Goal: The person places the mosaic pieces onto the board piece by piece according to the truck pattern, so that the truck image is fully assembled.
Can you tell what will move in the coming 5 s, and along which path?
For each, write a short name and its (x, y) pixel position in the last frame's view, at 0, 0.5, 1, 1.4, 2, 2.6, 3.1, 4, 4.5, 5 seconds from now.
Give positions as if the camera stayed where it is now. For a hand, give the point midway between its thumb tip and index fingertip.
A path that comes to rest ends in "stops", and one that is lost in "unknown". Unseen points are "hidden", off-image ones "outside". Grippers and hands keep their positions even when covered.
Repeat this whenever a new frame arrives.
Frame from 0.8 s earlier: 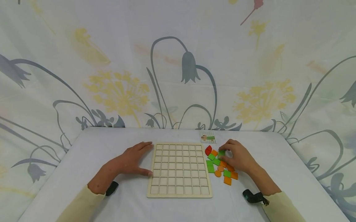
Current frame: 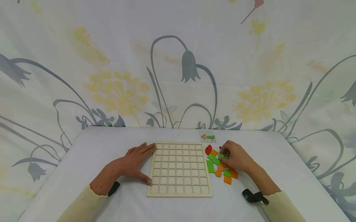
green square tile: (221, 156) (221, 155) (207, 164) (202, 171) stops
green square tile: (211, 169) (211, 169) (211, 169) (211, 169) (211, 169) (211, 169) (211, 169) (201, 164) stops
right hand: (221, 156) (220, 155) (209, 163) (203, 171) (207, 166) (211, 168) (212, 169) (203, 162) (203, 162) (208, 160)

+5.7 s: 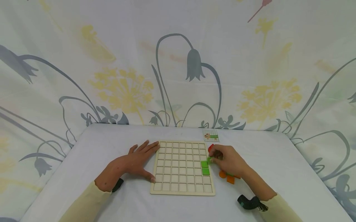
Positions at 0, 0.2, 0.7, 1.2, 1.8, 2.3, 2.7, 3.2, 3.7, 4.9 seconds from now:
green square tile: (209, 160) (201, 164) (198, 171) stops
green square tile: hidden hidden hidden hidden (215, 154) (215, 157) (203, 158) (197, 161) (197, 164) (197, 164)
green square tile: hidden hidden hidden hidden (218, 162) hidden hidden hidden hidden (199, 161)
right hand: (211, 159) (204, 162) (199, 169) (213, 154) (216, 154) (215, 156) (205, 155) (199, 160) (204, 158) (202, 159)

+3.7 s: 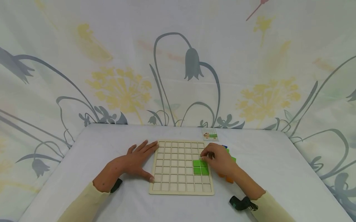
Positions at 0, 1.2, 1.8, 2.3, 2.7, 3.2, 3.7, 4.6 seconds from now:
green square tile: hidden (198, 160) (189, 168) stops
green square tile: (227, 150) (227, 150) (227, 150) (227, 150) (226, 151) (225, 151) (207, 151) (189, 162)
right hand: (203, 157) (201, 158) (190, 166) (198, 159) (223, 149) (227, 151) (208, 149) (191, 160)

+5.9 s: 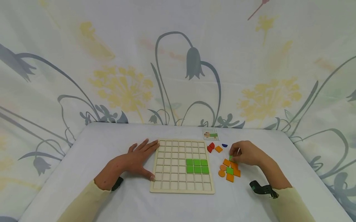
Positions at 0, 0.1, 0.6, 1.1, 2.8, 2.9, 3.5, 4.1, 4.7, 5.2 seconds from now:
green square tile: (231, 158) (231, 158) (230, 159) (231, 159) (182, 167) stops
green square tile: (230, 171) (230, 171) (230, 171) (230, 171) (230, 171) (230, 171) (230, 171) (230, 171) (228, 171) (218, 165)
right hand: (231, 158) (231, 158) (229, 160) (228, 159) (184, 166) (184, 166) (183, 168) (214, 163) (230, 171) (218, 164)

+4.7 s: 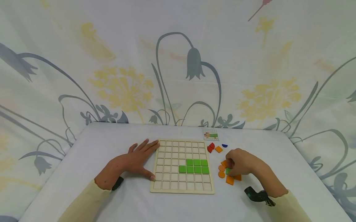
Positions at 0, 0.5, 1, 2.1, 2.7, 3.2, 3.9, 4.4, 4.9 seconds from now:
green square tile: (228, 171) (218, 166) (193, 158) (181, 159) stops
orange square tile: (219, 149) (219, 149) (219, 149) (219, 149) (219, 150) (218, 150) (208, 148) (178, 161) (174, 168)
right hand: (230, 171) (219, 164) (196, 157) (184, 158) (199, 150) (220, 148) (210, 147) (180, 159) (176, 168)

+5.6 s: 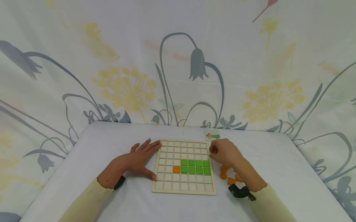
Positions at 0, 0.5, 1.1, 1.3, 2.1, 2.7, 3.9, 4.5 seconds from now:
orange square tile: (227, 165) (227, 165) (221, 161) (212, 160) (176, 162) (170, 166) (169, 169) (169, 169)
right hand: (211, 156) (226, 162) (221, 157) (212, 155) (178, 161) (173, 164) (171, 168) (206, 159)

